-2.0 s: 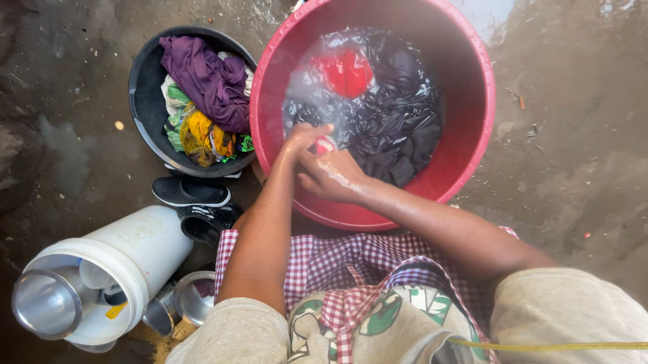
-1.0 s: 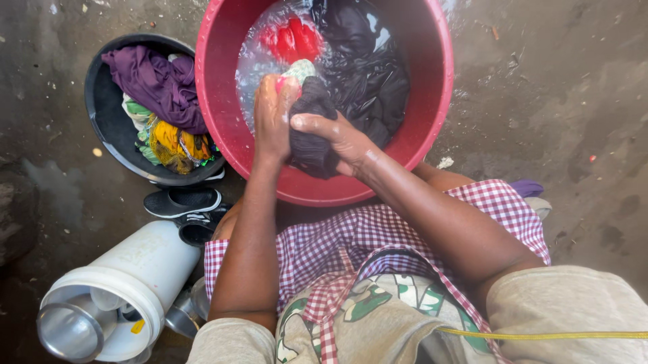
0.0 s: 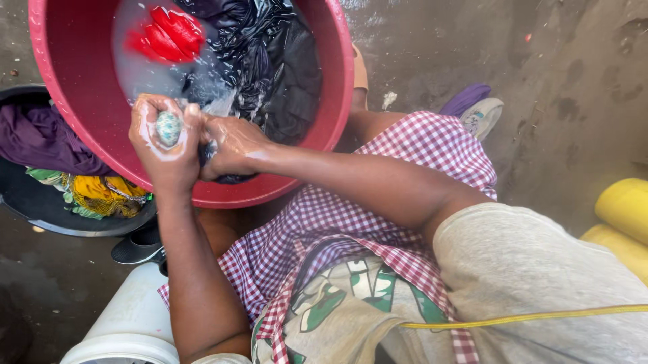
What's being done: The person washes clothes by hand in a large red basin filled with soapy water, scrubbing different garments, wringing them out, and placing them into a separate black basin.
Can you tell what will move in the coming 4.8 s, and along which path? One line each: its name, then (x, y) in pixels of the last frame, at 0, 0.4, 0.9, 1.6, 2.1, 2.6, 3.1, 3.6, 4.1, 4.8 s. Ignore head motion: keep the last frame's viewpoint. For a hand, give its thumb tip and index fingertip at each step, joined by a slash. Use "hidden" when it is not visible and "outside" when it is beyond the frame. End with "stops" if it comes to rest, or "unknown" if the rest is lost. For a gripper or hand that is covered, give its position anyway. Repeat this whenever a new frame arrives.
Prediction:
navy, pink and white knitted hat: (197, 142) (199, 117) (217, 114) (215, 101) (132, 104) (67, 184) stops
red garment: (167, 35) (167, 35) (167, 35) (167, 35) (167, 35) (167, 35) (184, 5) (211, 112) (118, 134) (177, 151)
left hand: (194, 108)/(176, 119) (144, 88)/(147, 102) (137, 97)/(155, 99) (109, 110)/(131, 96) (66, 159)/(76, 151) (41, 170)/(53, 146) (79, 95)/(91, 82) (111, 106)/(119, 97) (139, 105)/(182, 100) (164, 159)/(153, 122)
right hand: (203, 178)/(195, 123) (202, 131)/(191, 80) (223, 137)/(219, 95) (212, 132)/(206, 101) (187, 172)/(169, 129) (201, 123)/(195, 99) (203, 22)/outside (238, 118)/(237, 106) (145, 106)/(166, 109) (219, 131)/(172, 89)

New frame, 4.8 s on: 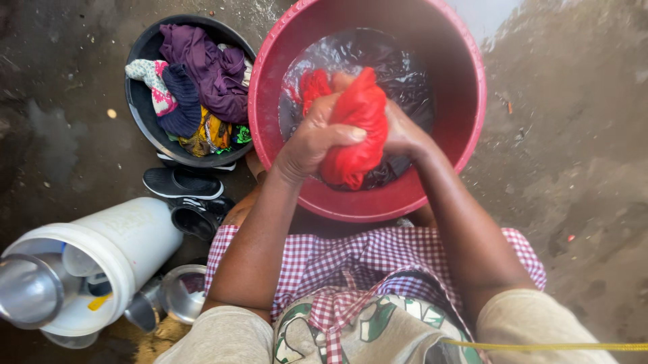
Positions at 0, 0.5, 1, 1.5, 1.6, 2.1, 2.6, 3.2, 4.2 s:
red garment: (354, 123) (372, 82) (322, 122) (368, 113) (363, 119) (344, 109) (386, 101) (377, 126) (365, 113)
left hand: (352, 122)/(365, 98) (334, 85)/(332, 106) (330, 99)/(350, 103) (403, 150)/(401, 131) (364, 113)/(373, 111) (346, 95)/(354, 107) (405, 158)/(399, 142) (369, 103)/(384, 112) (383, 106)/(382, 114)
right hand: (353, 133)/(352, 89) (389, 89)/(409, 51) (293, 174)/(300, 140) (374, 78)/(361, 94) (361, 85)/(366, 91) (350, 107)/(357, 102) (426, 52)/(380, 59) (328, 152)/(344, 153) (395, 106)/(398, 117)

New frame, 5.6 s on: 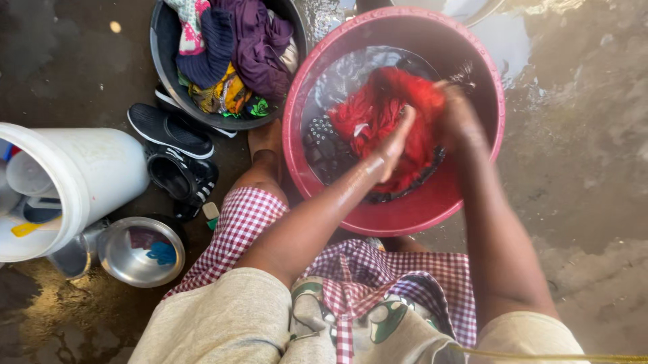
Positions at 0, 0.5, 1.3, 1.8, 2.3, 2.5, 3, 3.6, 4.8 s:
red garment: (389, 121) (382, 128) (374, 122) (374, 156) (371, 140) (379, 118) (369, 103) (379, 108) (391, 120)
left hand: (409, 115)/(421, 124) (379, 106)/(391, 109) (384, 120)/(381, 120) (366, 105)/(345, 105) (369, 86)/(356, 86) (364, 85)/(369, 87) (361, 96)/(372, 95) (374, 98)/(386, 98) (392, 99)/(399, 105)
right hand: (422, 103)/(431, 87) (397, 95)/(398, 99) (394, 102)/(398, 106) (382, 98)/(400, 82) (392, 93)/(400, 79) (355, 150)/(358, 122) (364, 114)/(366, 111) (395, 74)/(399, 82) (412, 97)/(414, 92)

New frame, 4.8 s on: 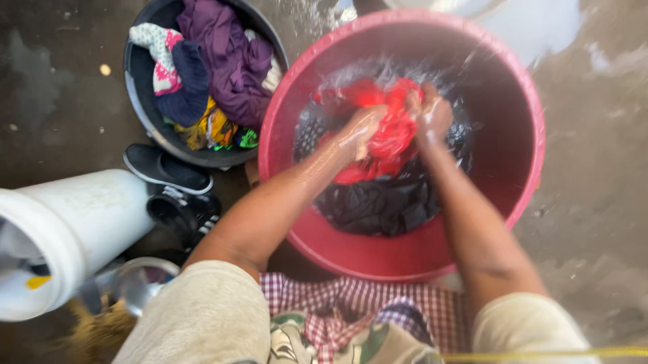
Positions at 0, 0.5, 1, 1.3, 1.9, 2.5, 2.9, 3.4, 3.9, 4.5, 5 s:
red garment: (385, 126) (391, 154) (363, 152) (363, 149) (374, 142) (345, 124) (363, 123) (384, 123) (384, 139) (368, 147) (379, 128)
left hand: (383, 104)/(393, 109) (390, 222)/(390, 206) (335, 173)/(332, 130) (350, 150)/(348, 118) (362, 116)/(389, 136) (371, 116)/(381, 120) (359, 92)/(373, 92) (321, 102)/(323, 106) (384, 116)/(378, 107) (383, 136)/(374, 104) (358, 89)/(357, 79)
right hand: (404, 100)/(407, 94) (435, 123)/(370, 124) (420, 81)/(414, 77) (381, 110)/(381, 96) (337, 166)/(343, 161) (389, 98)/(386, 110) (400, 121)/(389, 118) (470, 147)/(469, 142) (444, 129)/(444, 134) (390, 195)/(407, 166) (409, 178)/(411, 168)

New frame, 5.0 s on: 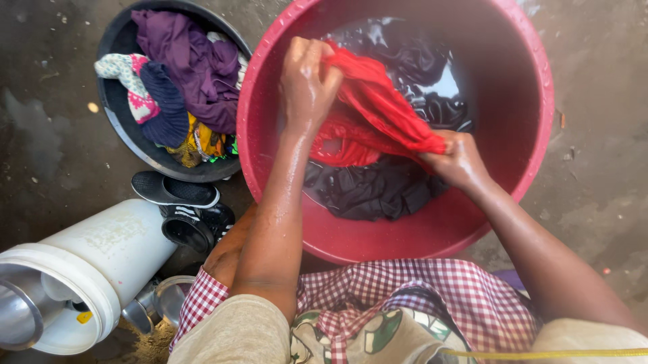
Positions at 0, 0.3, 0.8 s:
red garment: (367, 106) (384, 105) (341, 104)
left hand: (329, 70)/(325, 60) (331, 77)/(335, 78) (326, 100)/(341, 102)
right hand: (415, 152)/(417, 139) (452, 123)/(432, 92) (312, 129)/(325, 124)

